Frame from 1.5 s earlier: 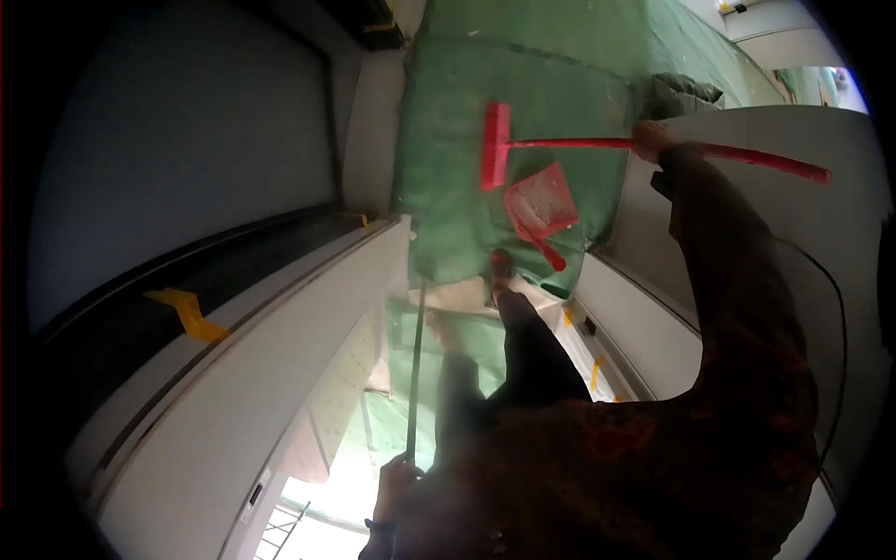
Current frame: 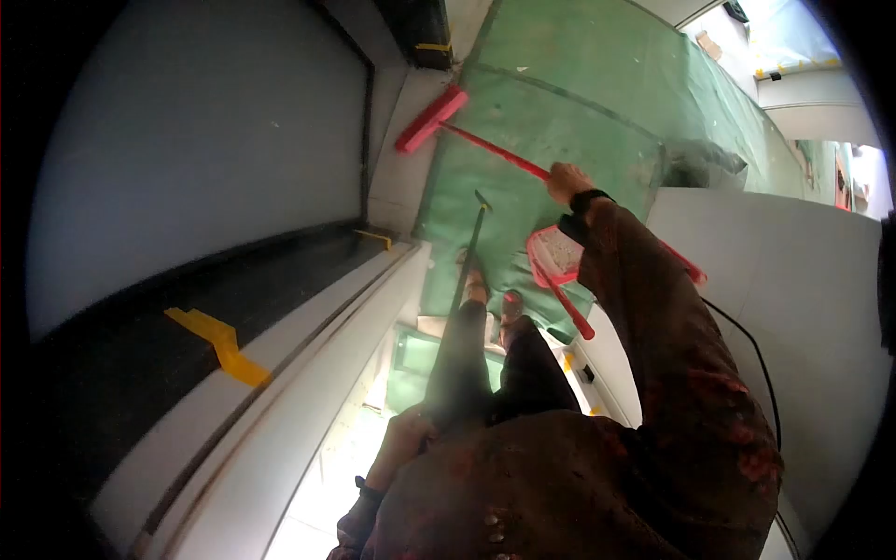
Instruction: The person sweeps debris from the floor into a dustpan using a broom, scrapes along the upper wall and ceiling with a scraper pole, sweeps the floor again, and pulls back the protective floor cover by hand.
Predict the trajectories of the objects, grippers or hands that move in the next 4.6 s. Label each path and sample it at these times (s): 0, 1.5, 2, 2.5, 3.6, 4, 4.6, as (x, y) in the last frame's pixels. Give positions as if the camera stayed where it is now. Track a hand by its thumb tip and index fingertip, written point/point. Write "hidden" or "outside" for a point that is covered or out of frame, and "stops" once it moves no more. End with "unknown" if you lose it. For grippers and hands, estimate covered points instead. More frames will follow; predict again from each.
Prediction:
red broom: (507, 155) (624, 220) (622, 212) stops
black scraper pole with yellow end: (459, 291) (454, 168) (431, 150) (445, 166) (444, 174) (427, 179) (440, 157)
left hand: (434, 429)/(435, 427) (433, 273)/(441, 273) (435, 231)/(435, 226) (448, 239)/(444, 231) (440, 255)/(441, 256) (408, 230)/(416, 233) (417, 240)/(427, 231)
right hand: (554, 175)/(554, 174) (717, 265)/(717, 262) (441, 148)/(442, 164) (439, 168)/(440, 171) (440, 186)/(444, 186) (427, 164)/(434, 173) (435, 149)/(444, 154)

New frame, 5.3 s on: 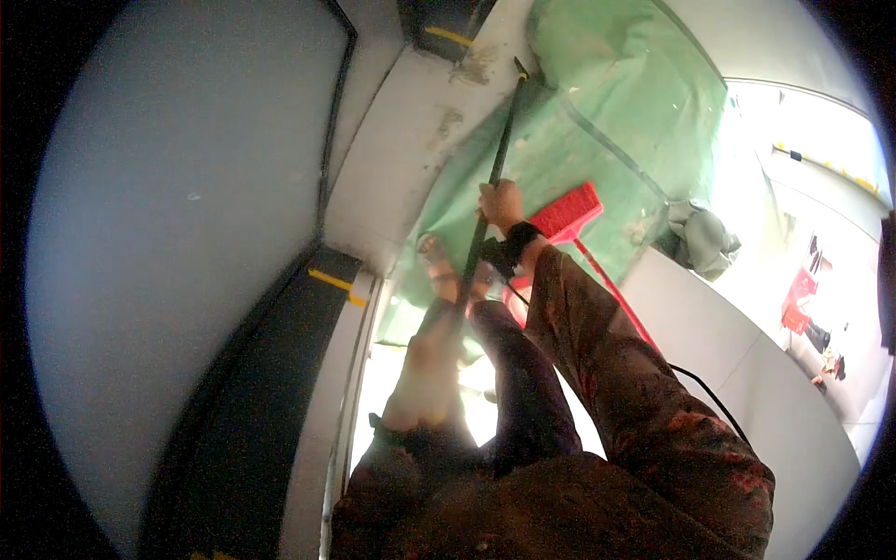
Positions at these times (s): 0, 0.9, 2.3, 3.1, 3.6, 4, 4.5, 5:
black scraper pole with yellow end: (477, 242) (464, 259) (478, 256) (491, 279) (436, 292) (440, 283) (443, 287) (446, 268)
left hand: (459, 333)/(461, 311) (459, 383)/(460, 375) (462, 383)/(459, 376) (467, 390)/(471, 378) (431, 422)/(429, 397) (428, 418)/(424, 384) (429, 460)/(430, 433) (436, 391)/(441, 365)
right hand: (480, 185)/(485, 194) (453, 235)/(464, 231) (463, 228)/(474, 229) (481, 240)/(488, 244) (425, 254)/(431, 261) (443, 243)/(440, 251) (434, 287)/(439, 283) (440, 222)/(445, 226)

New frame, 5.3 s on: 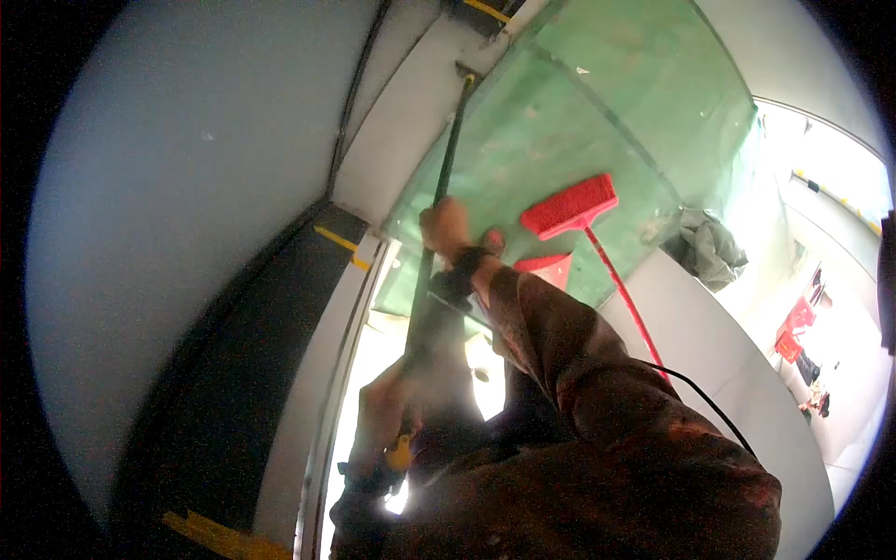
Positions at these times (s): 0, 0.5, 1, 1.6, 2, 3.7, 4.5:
black scraper pole with yellow end: (427, 256) (433, 235) (447, 239) (466, 248) (428, 265) (418, 284) (435, 285)
left hand: (416, 374)/(419, 354) (419, 350)/(424, 329) (438, 356)/(437, 322) (450, 375)/(448, 342) (402, 382)/(407, 354) (404, 424)/(404, 390) (435, 448)/(425, 418)
right hand: (427, 222)/(436, 222) (429, 194)/(437, 193) (448, 177)/(450, 185) (466, 196)/(468, 206) (429, 218)/(438, 220) (418, 244)/(428, 235) (423, 282)/(426, 287)

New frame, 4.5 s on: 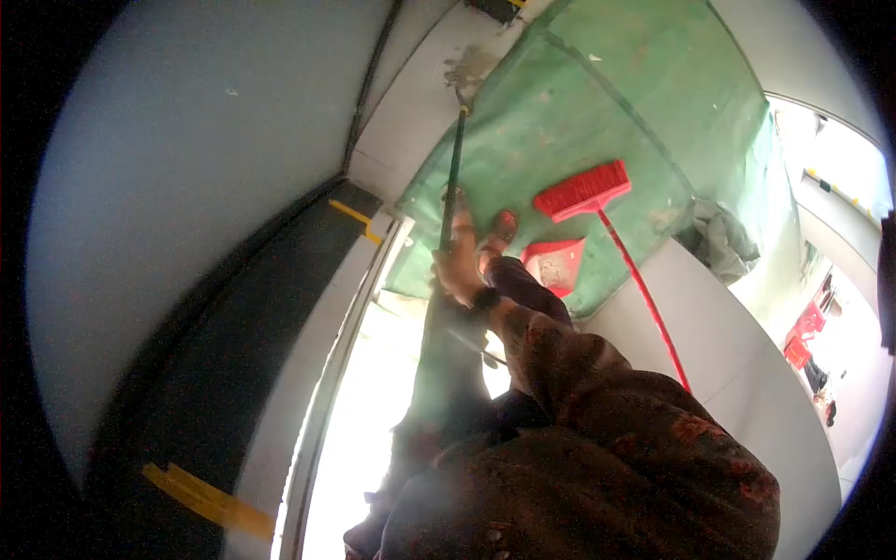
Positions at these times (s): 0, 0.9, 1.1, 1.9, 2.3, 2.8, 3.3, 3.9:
red broom: (631, 265) (631, 265) (631, 265) (626, 267) (621, 270) (621, 280) (489, 242) (468, 227)
black scraper pole with yellow end: (447, 245) (445, 251) (437, 250) (433, 284) (394, 365) (381, 415) (369, 437) (363, 442)
left hand: (438, 416)/(430, 383) (435, 416)/(445, 408) (432, 420)/(441, 412) (407, 459)/(406, 442) (367, 507)/(362, 480) (354, 501)/(348, 491) (334, 511)/(330, 499) (336, 515)/(327, 508)
right hand: (434, 245)/(438, 251) (439, 257)/(449, 235) (429, 252)/(440, 249) (660, 342)/(668, 332) (648, 364)/(653, 364) (643, 364)/(650, 367) (554, 312)/(561, 306) (539, 293)/(548, 286)

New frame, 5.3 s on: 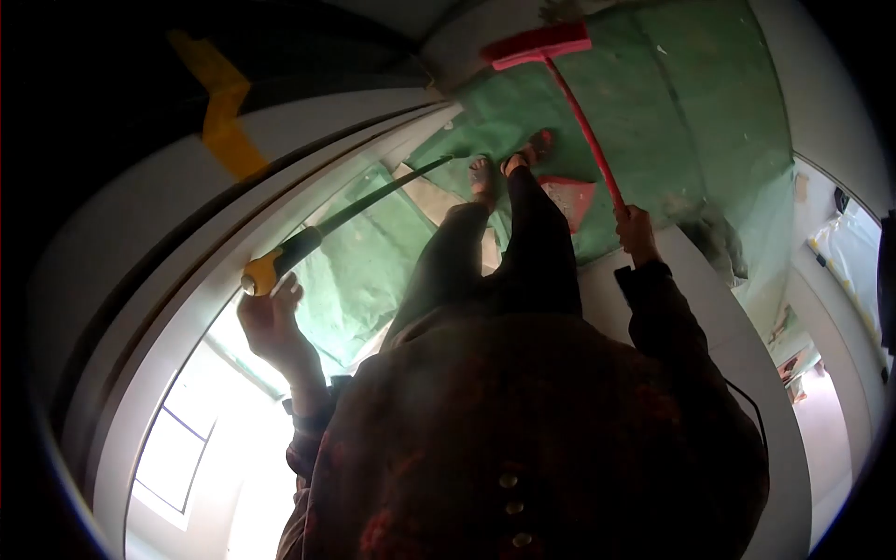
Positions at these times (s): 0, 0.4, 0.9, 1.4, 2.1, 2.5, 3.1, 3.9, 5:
red broom: (577, 111) (621, 195) (607, 259) (597, 264) (663, 194) (653, 144) (650, 41) (576, 53) (604, 46)
red long-handled dustpan: (567, 202) (567, 202) (567, 202) (567, 202) (584, 167) (559, 128) (511, 60) (505, 52) (500, 65)
left hand: (283, 286)/(263, 276) (490, 268)/(491, 254) (555, 289)/(556, 276) (552, 269)/(552, 259) (601, 286)/(616, 285) (590, 248)/(597, 240) (567, 68)/(574, 64) (540, 17)/(543, 14) (517, 47)/(521, 42)
right hand: (617, 204)/(619, 210) (612, 285)/(612, 292) (575, 323)/(568, 324) (570, 325)/(565, 324) (615, 314)/(609, 312) (633, 263)/(628, 269) (668, 103)/(674, 121) (595, 120)/(594, 138) (640, 113)/(640, 135)

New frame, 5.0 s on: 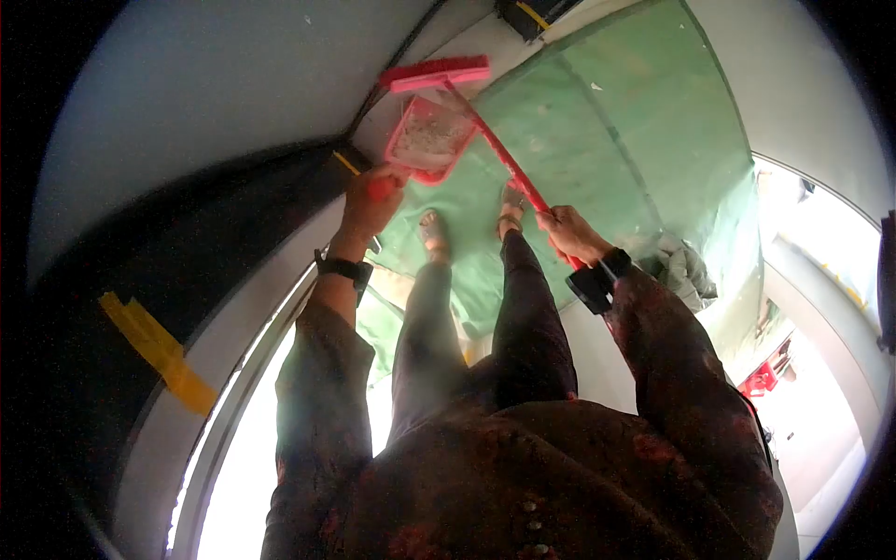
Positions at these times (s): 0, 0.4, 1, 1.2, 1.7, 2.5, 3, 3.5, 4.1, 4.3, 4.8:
red broom: (496, 144) (476, 181) (465, 192) (488, 147) (525, 207) (525, 206) (530, 143) (591, 235) (718, 105) (733, 95) (709, 67)
red long-handled dustpan: (428, 141) (428, 149) (413, 154) (420, 160) (434, 176) (435, 248) (444, 261) (471, 271) (583, 163) (618, 137) (646, 127)
left hand: (400, 182)/(403, 176) (401, 179)/(402, 176) (386, 196)/(387, 191) (391, 210)/(394, 207) (422, 230)/(425, 224) (427, 323)/(430, 314) (430, 339)/(433, 331) (441, 338)/(446, 335) (535, 258)/(542, 253) (571, 229)/(579, 224) (607, 208)/(614, 205)
right hand: (538, 215)/(544, 234) (550, 261)/(552, 281) (543, 272)/(546, 292) (548, 228)/(556, 245) (594, 275)/(606, 278) (592, 265)/(603, 270) (558, 199)/(563, 197) (635, 301)/(630, 298) (714, 130)/(713, 137) (726, 117)/(726, 122) (700, 81)/(699, 84)

